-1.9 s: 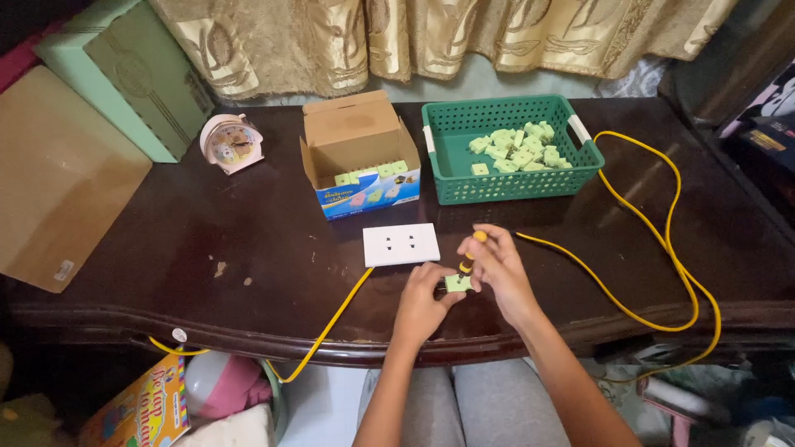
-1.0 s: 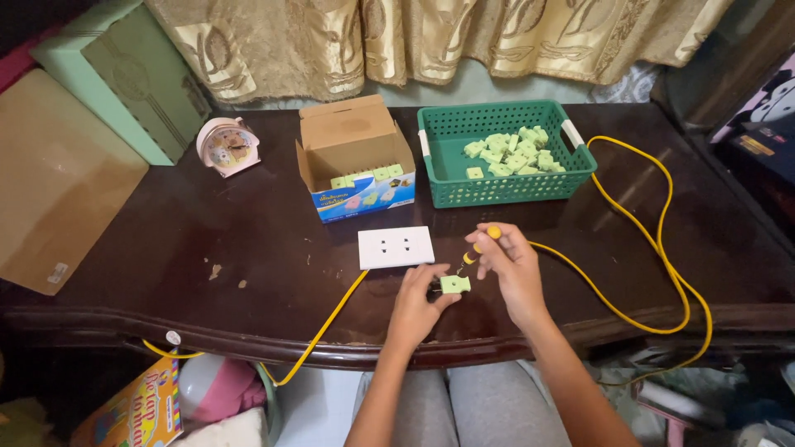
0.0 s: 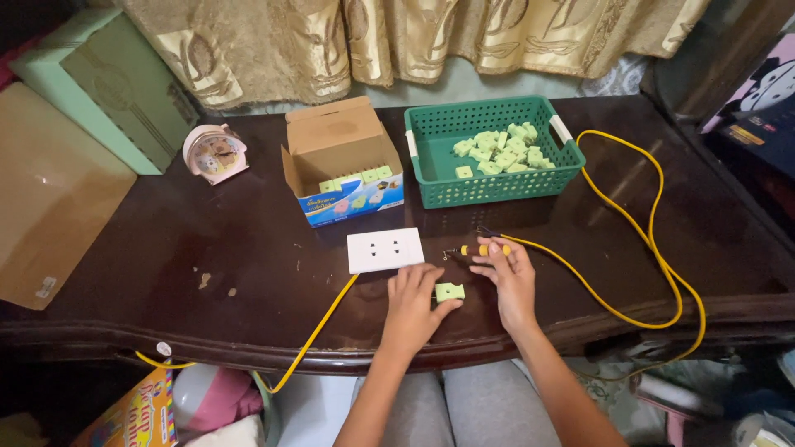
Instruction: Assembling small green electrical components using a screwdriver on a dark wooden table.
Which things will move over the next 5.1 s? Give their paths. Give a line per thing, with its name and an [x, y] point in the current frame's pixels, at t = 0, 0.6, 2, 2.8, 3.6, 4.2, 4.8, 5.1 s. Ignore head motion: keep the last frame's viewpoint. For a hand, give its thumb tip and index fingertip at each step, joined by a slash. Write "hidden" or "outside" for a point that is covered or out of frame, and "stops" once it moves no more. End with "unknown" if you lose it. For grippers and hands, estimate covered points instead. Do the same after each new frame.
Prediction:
yellow and maroon screwdriver: [477, 251] [490, 250] [478, 255] [465, 269] [462, 261] [460, 269] stops
small metal plug pin: hidden hidden [431, 279] [430, 250] [429, 261] stops
left hand: [460, 306]/[443, 273] [469, 306]/[441, 260] [428, 280]/[424, 281] [428, 259]/[425, 248] [435, 269]/[431, 260] [435, 273]/[431, 263] stops
right hand: [493, 244]/[491, 239] [484, 260]/[495, 257] [474, 265]/[475, 250] [454, 274]/[453, 264] [454, 267]/[458, 258] [455, 276]/[459, 265] stops

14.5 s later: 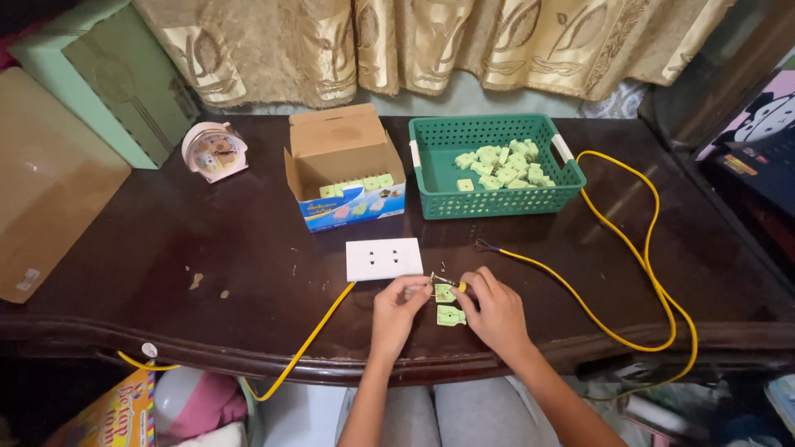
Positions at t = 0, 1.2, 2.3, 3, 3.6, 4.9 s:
small metal plug pin: hidden [432, 298] [436, 268] stops

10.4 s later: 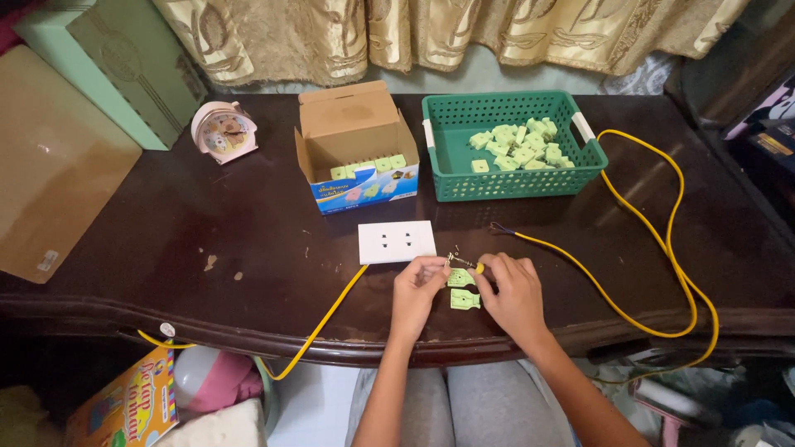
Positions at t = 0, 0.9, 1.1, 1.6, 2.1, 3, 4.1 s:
yellow and maroon screwdriver: [479, 267] [480, 265] [481, 264] [478, 269] [477, 271] [480, 270] [560, 237]
right hand: [473, 273]/[480, 266] [473, 270]/[481, 263] [472, 271]/[482, 264] [469, 274]/[477, 268] [470, 276]/[475, 269] [474, 274]/[483, 266] [521, 246]/[526, 245]

